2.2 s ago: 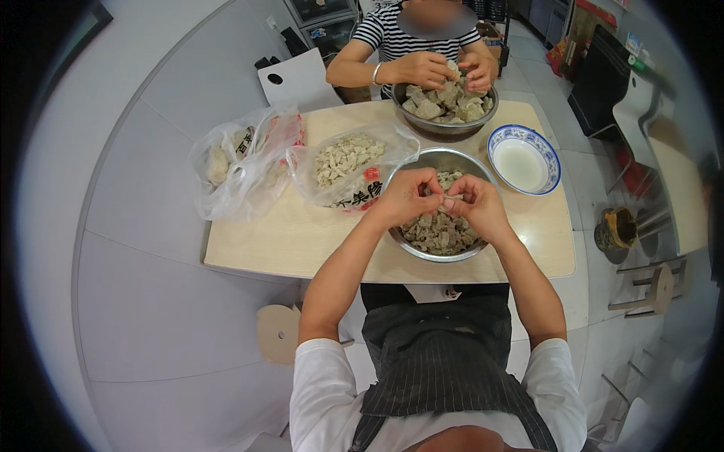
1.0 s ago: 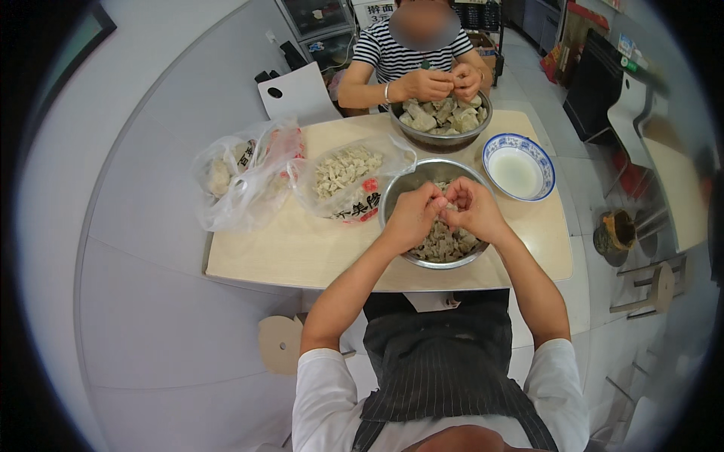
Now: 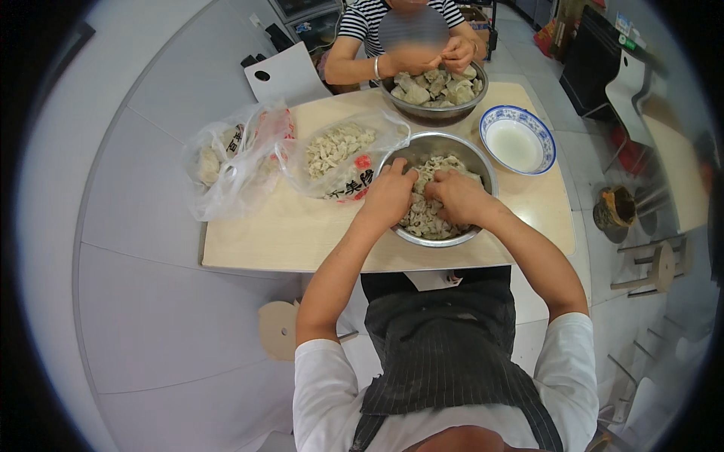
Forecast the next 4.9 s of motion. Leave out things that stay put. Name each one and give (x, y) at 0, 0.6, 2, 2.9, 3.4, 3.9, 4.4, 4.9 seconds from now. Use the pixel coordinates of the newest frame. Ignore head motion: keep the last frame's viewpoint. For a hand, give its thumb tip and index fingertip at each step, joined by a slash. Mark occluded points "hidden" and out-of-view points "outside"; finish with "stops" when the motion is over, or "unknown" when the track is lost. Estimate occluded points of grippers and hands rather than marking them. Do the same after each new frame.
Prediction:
large spongy beige gluten piece: hidden hidden (440, 172) (446, 179) (415, 173) (452, 170) (453, 173) (471, 169)
left hand: (407, 197)/(414, 176) (404, 176)/(412, 168) (444, 189)/(428, 173) (431, 220)/(438, 201) (415, 185)/(401, 166) (438, 178)/(436, 173) (416, 157)/(412, 166) (410, 170)/(410, 165)
right hand: (445, 209)/(435, 194) (436, 202)/(430, 180) (438, 175)/(442, 168) (452, 144)/(444, 159) (431, 205)/(431, 179) (442, 181)/(439, 169) (446, 186)/(452, 173) (456, 177)/(460, 163)

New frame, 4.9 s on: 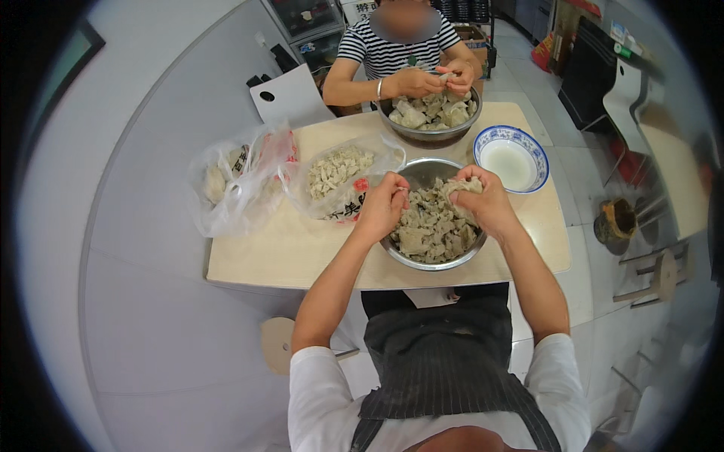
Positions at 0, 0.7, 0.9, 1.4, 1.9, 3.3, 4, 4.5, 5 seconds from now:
large spongy beige gluten piece: (464, 188) (445, 191) (445, 196) (446, 197) (437, 196) (436, 201) (441, 197) (436, 202) (435, 198)
left hand: (406, 190)/(406, 185) (435, 204)/(431, 192) (426, 205)/(425, 196) (424, 200)/(425, 193) (412, 197)/(412, 192) (416, 202)/(413, 193) (413, 194)/(411, 186) (428, 205)/(425, 197) (426, 204)/(424, 195)
right hand: (449, 196)/(453, 182) (438, 203)/(440, 190) (437, 207)/(440, 193) (435, 210)/(441, 194) stops

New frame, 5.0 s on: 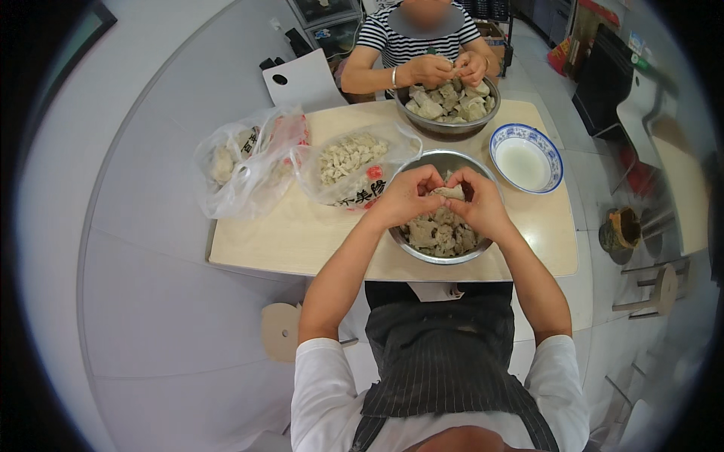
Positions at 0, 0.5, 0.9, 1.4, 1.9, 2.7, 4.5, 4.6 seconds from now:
left hand: (439, 198)/(438, 188) (442, 198)/(435, 191) (412, 174)/(409, 168) (422, 184)/(419, 176) (430, 189)/(424, 179) (442, 186)/(437, 185) (429, 188)/(426, 179) (431, 190)/(427, 179)

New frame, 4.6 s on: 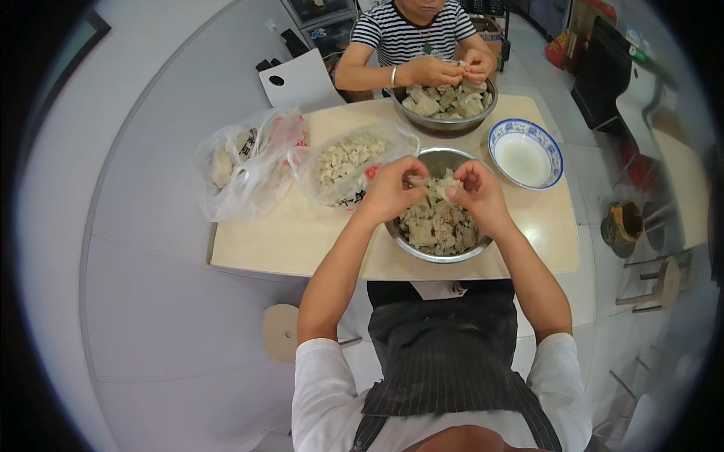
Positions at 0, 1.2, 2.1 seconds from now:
right hand: (447, 189)/(456, 180) (446, 183)/(449, 180) (457, 207)/(449, 200)

